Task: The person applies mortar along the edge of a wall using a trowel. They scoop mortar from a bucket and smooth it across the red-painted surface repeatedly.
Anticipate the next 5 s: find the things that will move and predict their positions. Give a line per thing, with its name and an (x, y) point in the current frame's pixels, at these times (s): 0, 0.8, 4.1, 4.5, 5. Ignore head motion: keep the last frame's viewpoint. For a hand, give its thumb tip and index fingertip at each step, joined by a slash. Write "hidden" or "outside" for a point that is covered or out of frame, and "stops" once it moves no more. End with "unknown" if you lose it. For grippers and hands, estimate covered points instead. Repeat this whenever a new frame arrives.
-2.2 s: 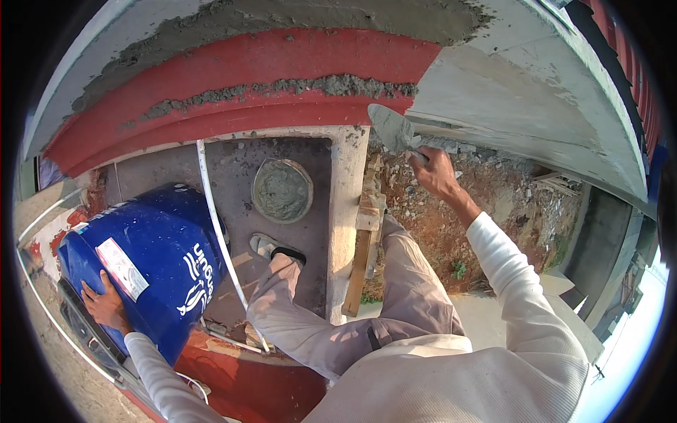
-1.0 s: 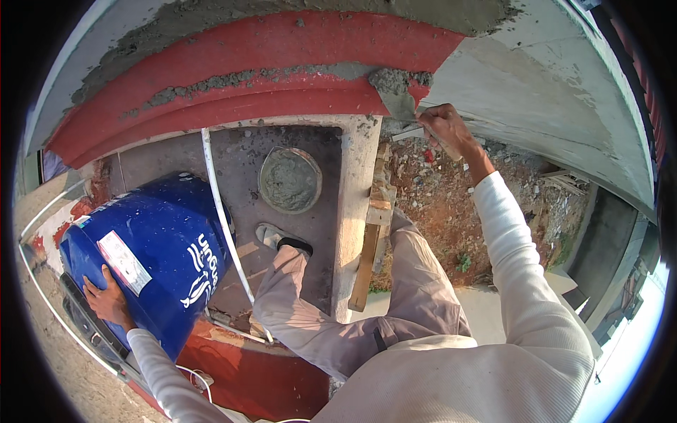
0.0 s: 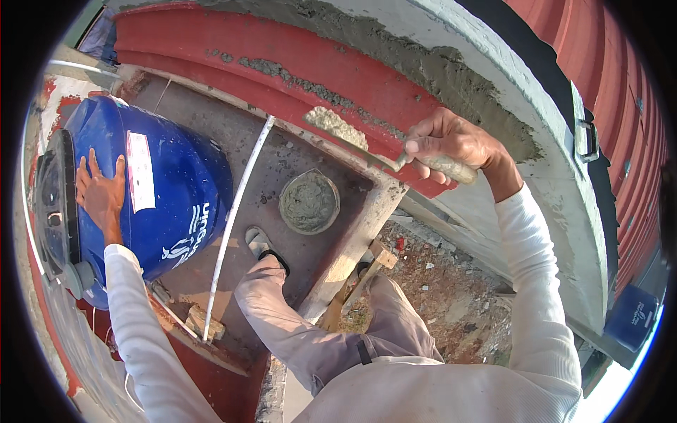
pointed steel trowel with wooden handle: (381, 159) (415, 85) outside (384, 18) (401, 69)
right hand: (413, 136)/(419, 155) (409, 113)/(418, 114) outside/(350, 2) (373, 44)/(392, 49) (388, 85)/(399, 87)

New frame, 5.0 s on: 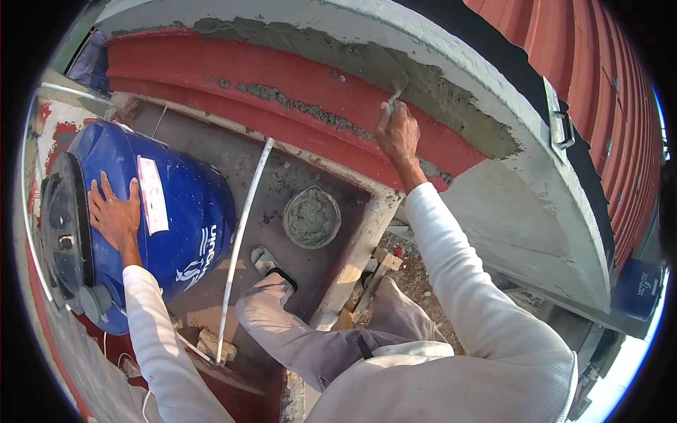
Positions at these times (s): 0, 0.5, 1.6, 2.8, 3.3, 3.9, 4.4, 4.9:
pointed steel trowel with wooden handle: (396, 87) (404, 93) (445, 123) (417, 111) (503, 169) (508, 195) (401, 184) (442, 222)
right hand: (385, 103)/(394, 104) (392, 113)/(397, 118) (428, 139)/(431, 143) (410, 132)/(416, 136) (489, 181)/(490, 182) (493, 199)/(489, 204) (406, 192)/(401, 199) (446, 227)/(440, 232)

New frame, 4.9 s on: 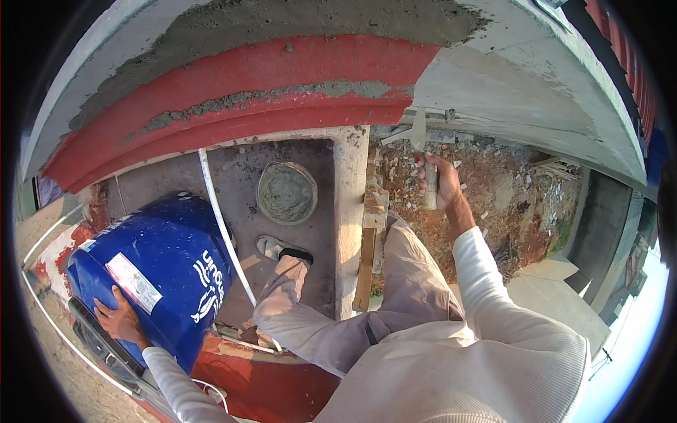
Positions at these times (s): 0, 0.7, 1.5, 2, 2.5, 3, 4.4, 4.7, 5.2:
pointed steel trowel with wooden handle: (420, 146) (206, 161) (165, 147) (220, 136) (294, 128) (385, 126) (314, 93) (211, 205) (324, 143)
right hand: (427, 150)/(422, 159) (209, 168)/(217, 174) (164, 149)/(168, 154) (222, 138)/(223, 146) (297, 131)/(296, 141) (385, 138)/(384, 145) (341, 111)/(351, 89) (201, 173)/(232, 165) (340, 148)/(353, 150)

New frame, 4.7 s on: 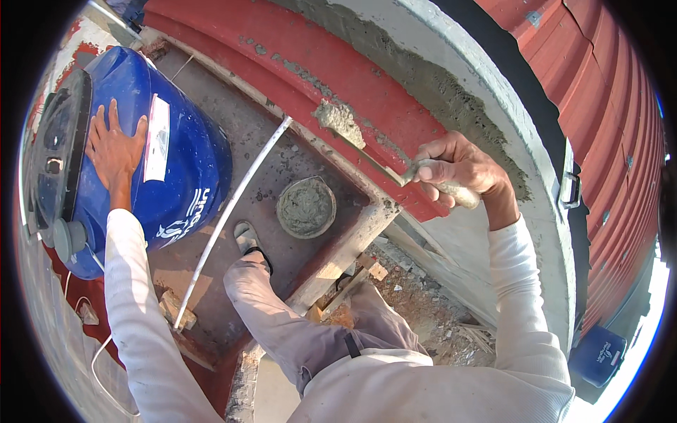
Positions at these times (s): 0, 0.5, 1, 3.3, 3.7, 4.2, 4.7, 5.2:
pointed steel trowel with wooden handle: (383, 169) (416, 197) (427, 74) (441, 74) (378, 63) (454, 134) (419, 102) (459, 145)
right hand: (421, 155)/(421, 167) (426, 207)/(425, 213) (424, 96)/(434, 105) (437, 94)/(448, 100) (364, 82)/(372, 83) (433, 150)/(436, 152) (400, 116)/(405, 118) (442, 159)/(445, 159)

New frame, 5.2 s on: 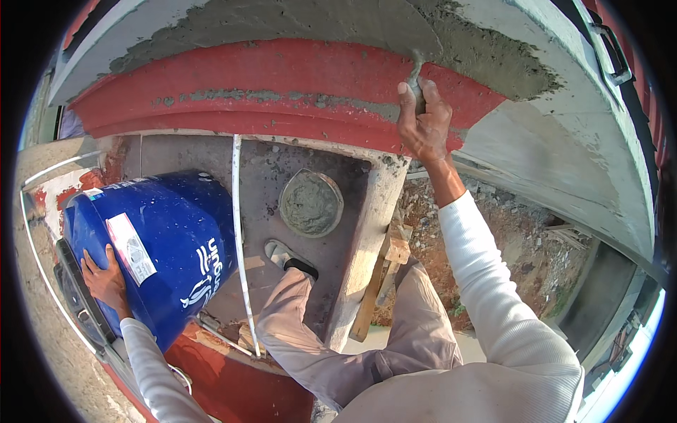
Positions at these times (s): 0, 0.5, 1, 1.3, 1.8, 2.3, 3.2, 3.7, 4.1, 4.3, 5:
pointed steel trowel with wooden handle: (416, 53) (338, 58) (419, 67) (480, 88) (466, 180) (213, 135) (170, 119) (215, 123) (267, 128) (297, 129) (410, 152)
right hand: (402, 85)/(411, 82) (324, 92)/(336, 93) (403, 96)/(411, 92) (465, 116)/(471, 111) (461, 197)/(468, 201) (214, 139)/(224, 143) (167, 122)/(171, 125) (209, 122)/(211, 129) (263, 130)/(261, 135) (294, 130)/(292, 136) (408, 154)/(402, 160)

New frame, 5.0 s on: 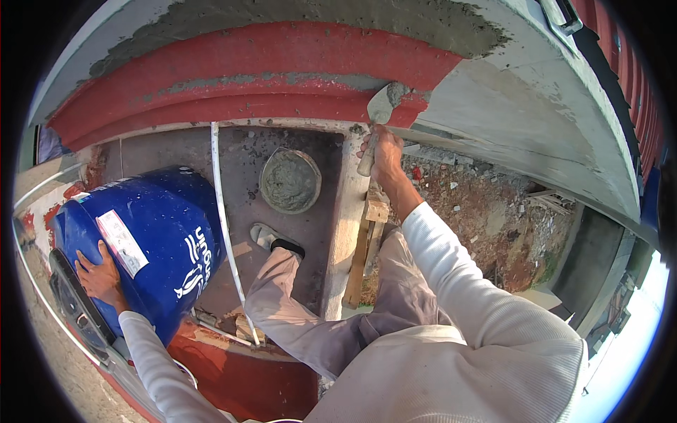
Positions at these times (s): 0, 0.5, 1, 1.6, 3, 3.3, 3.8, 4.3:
pointed steel trowel with wooden handle: (379, 117) (469, 130) (461, 113) (184, 136) outside (209, 14) (213, 44) (282, 12)
right hand: (377, 119)/(372, 125) (463, 143)/(469, 147) (488, 143)/(494, 131) (208, 132)/(220, 110) (244, 23)/(264, 15) (218, 33)/(236, 28) (225, 64)/(235, 51) (265, 46)/(276, 40)

